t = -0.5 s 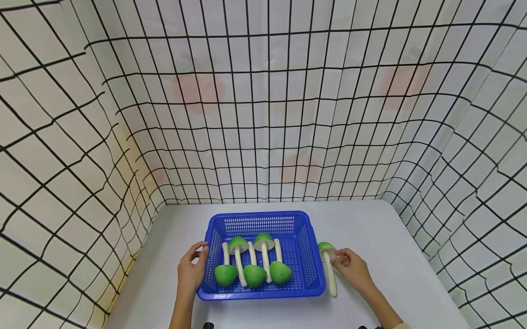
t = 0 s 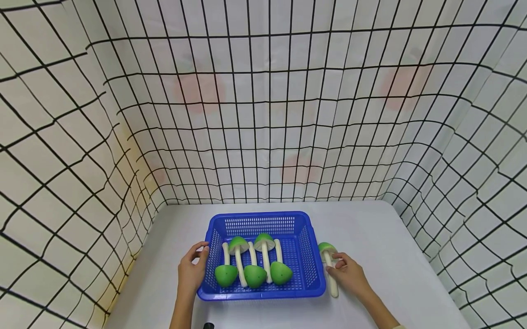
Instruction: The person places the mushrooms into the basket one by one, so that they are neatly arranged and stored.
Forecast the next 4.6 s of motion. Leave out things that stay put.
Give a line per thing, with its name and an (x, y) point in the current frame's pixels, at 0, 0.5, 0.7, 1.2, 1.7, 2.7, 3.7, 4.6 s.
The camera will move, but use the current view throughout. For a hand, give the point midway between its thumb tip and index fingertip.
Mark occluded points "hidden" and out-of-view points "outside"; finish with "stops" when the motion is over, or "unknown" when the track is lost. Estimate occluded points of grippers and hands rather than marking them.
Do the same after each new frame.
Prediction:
green-capped toy mushroom with white stem: (329, 261) (328, 262) (329, 262) (333, 260) (338, 256) (344, 244) (335, 234) (318, 235)
right hand: (332, 261) (330, 265) (330, 265) (335, 263) (339, 259) (344, 245) (335, 235) (318, 236)

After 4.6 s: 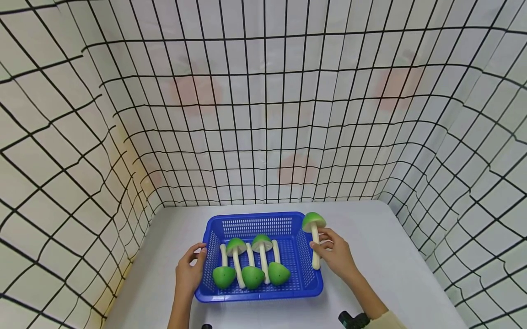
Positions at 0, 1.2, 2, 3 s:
green-capped toy mushroom with white stem: (315, 235) (298, 238) (290, 243) (288, 251)
right hand: (316, 236) (300, 240) (291, 246) (290, 252)

